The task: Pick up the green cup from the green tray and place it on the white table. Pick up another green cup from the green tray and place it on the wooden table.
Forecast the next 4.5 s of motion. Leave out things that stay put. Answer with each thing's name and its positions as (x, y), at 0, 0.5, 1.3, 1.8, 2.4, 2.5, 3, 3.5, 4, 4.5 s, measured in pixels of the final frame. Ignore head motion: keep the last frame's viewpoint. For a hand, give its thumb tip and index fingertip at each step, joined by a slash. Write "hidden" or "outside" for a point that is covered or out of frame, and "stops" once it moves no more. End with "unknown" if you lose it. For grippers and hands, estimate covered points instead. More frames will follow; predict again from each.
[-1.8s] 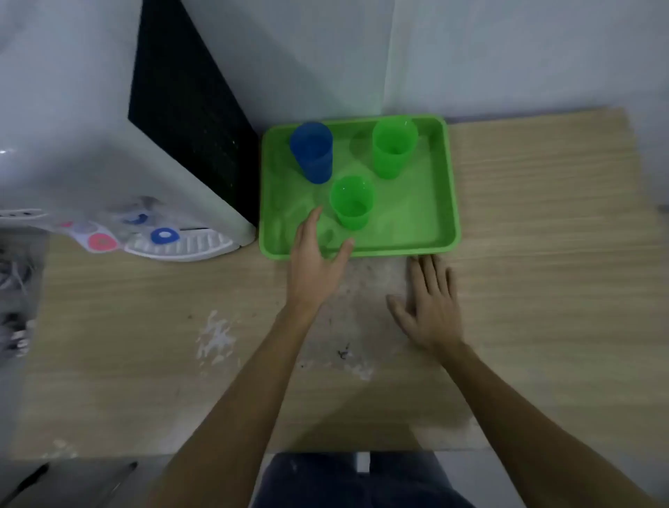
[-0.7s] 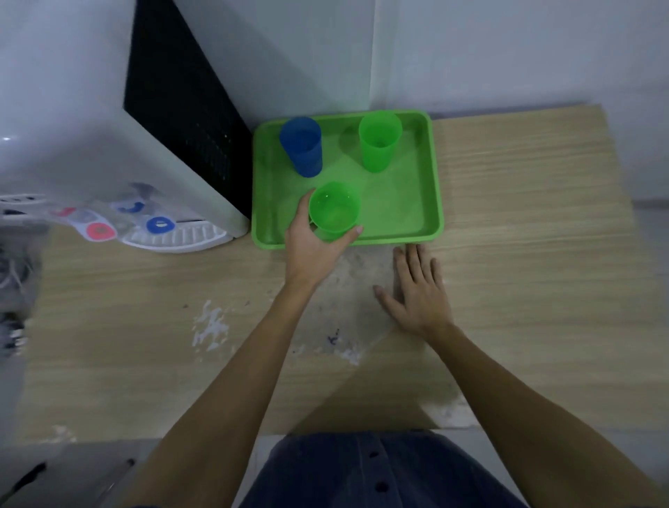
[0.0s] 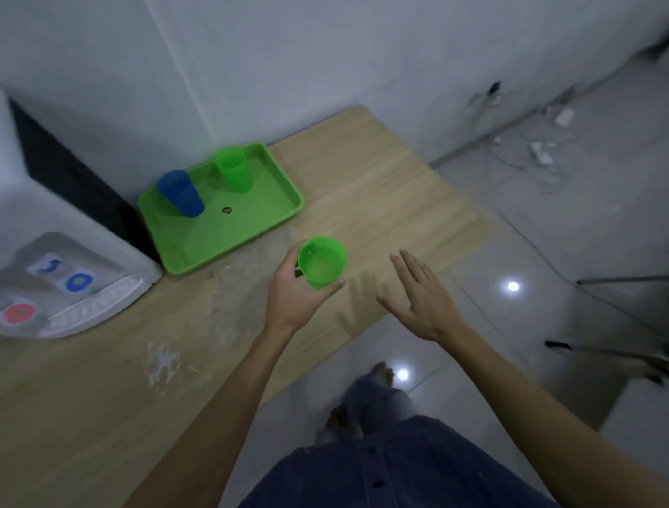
green plastic cup: (322, 262) (519, 330) outside outside outside outside outside stops
left hand: (346, 281)/(315, 246) (541, 368)/(527, 311) outside outside outside outside outside outside outside (483, 356)/(438, 305)
right hand: (380, 295)/(395, 256) (581, 386)/(616, 349) outside outside outside outside outside outside outside (568, 356)/(571, 300)

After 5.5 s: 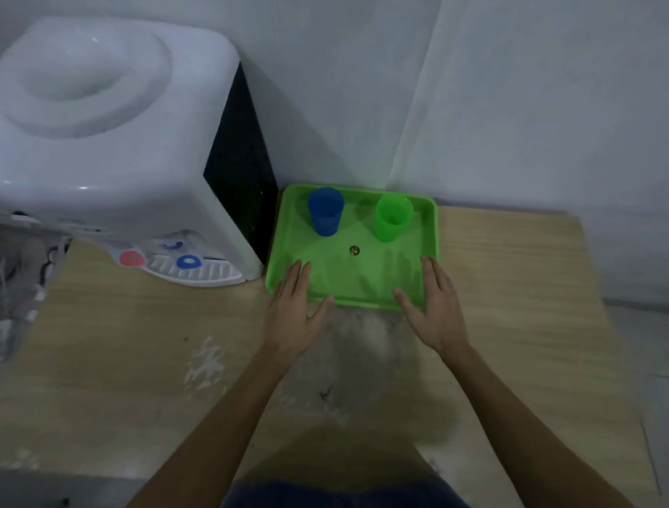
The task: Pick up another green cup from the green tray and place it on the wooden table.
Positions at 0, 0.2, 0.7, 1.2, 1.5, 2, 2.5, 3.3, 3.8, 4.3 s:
green plastic cup: (392, 216) (392, 216) (394, 214) (414, 237) (461, 297) outside outside outside outside hidden
left hand: (329, 295)/(305, 264) (339, 275)/(319, 248) (342, 273)/(322, 248) (347, 286)/(330, 257) (372, 331)/(356, 288) (509, 479)/(501, 405) outside outside outside outside
right hand: (398, 289)/(426, 259) (388, 251)/(422, 224) (374, 229)/(403, 211) (392, 250)/(421, 229) (431, 316)/(470, 286) outside outside outside outside unknown

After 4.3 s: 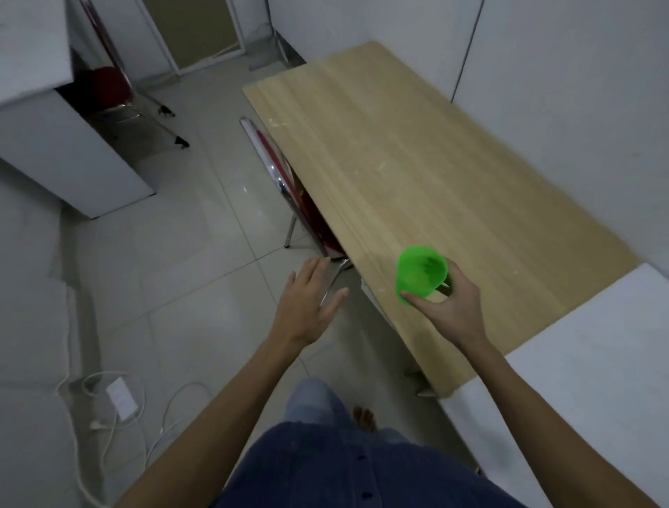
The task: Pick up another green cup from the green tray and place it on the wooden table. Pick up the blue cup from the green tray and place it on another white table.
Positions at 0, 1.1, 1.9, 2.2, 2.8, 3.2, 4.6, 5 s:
green plastic cup: (420, 273) (381, 139) (377, 140) (377, 140) (377, 140) (377, 140) hidden hidden
left hand: (343, 288)/(325, 258) (339, 150)/(331, 140) (352, 167)/(341, 152) (356, 207)/(343, 181) (357, 335)/(356, 282) outside/(419, 486) unknown
right hand: (403, 292)/(426, 256) (364, 143)/(387, 134) (377, 168)/(400, 159) (387, 204)/(414, 187) (401, 349)/(448, 316) outside unknown

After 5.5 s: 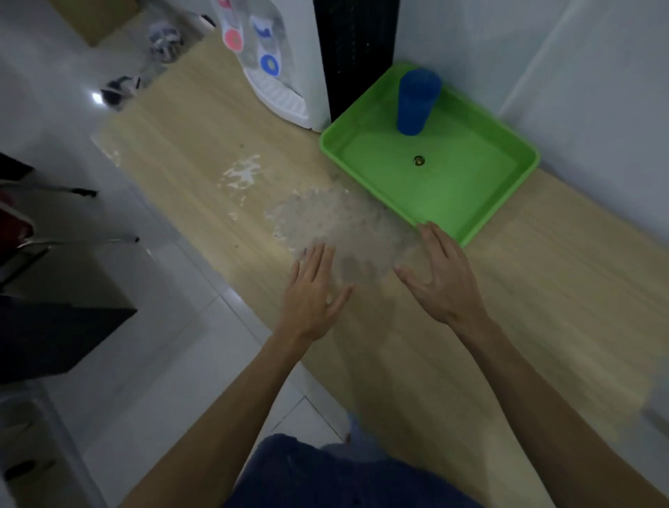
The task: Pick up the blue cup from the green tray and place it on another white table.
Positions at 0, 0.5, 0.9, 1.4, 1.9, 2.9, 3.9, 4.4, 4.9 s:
blue plastic cup: (417, 102) (417, 102) (420, 98) (417, 119) (433, 234) outside hidden hidden hidden
left hand: (350, 281)/(326, 245) (356, 216)/(332, 184) (356, 216)/(333, 181) (359, 216)/(334, 185) (352, 286)/(337, 240) outside unknown
right hand: (398, 262)/(424, 224) (393, 152)/(437, 126) (394, 119)/(428, 101) (390, 141)/(427, 116) (394, 260)/(446, 226) outside unknown

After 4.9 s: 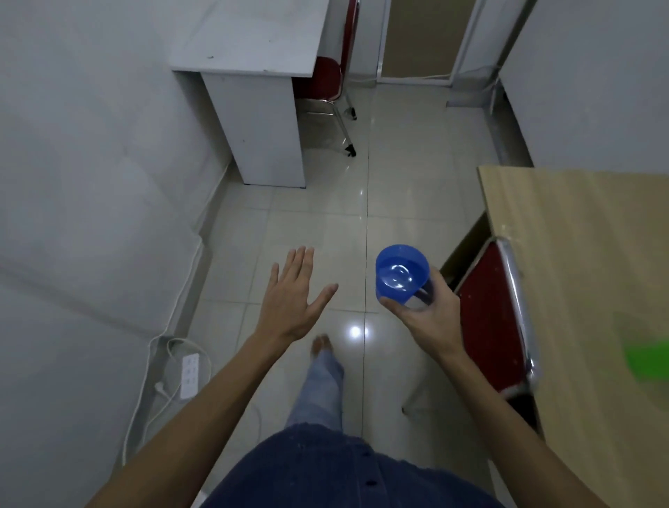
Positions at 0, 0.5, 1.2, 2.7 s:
blue plastic cup: (401, 273) (385, 97) outside outside
left hand: (331, 282)/(306, 246) (331, 121)/(315, 104) (323, 17)/(305, 26) (277, 6)/(262, 8)
right hand: (382, 298)/(407, 258) (372, 111)/(388, 90) (347, 10)/outside (284, 4)/outside

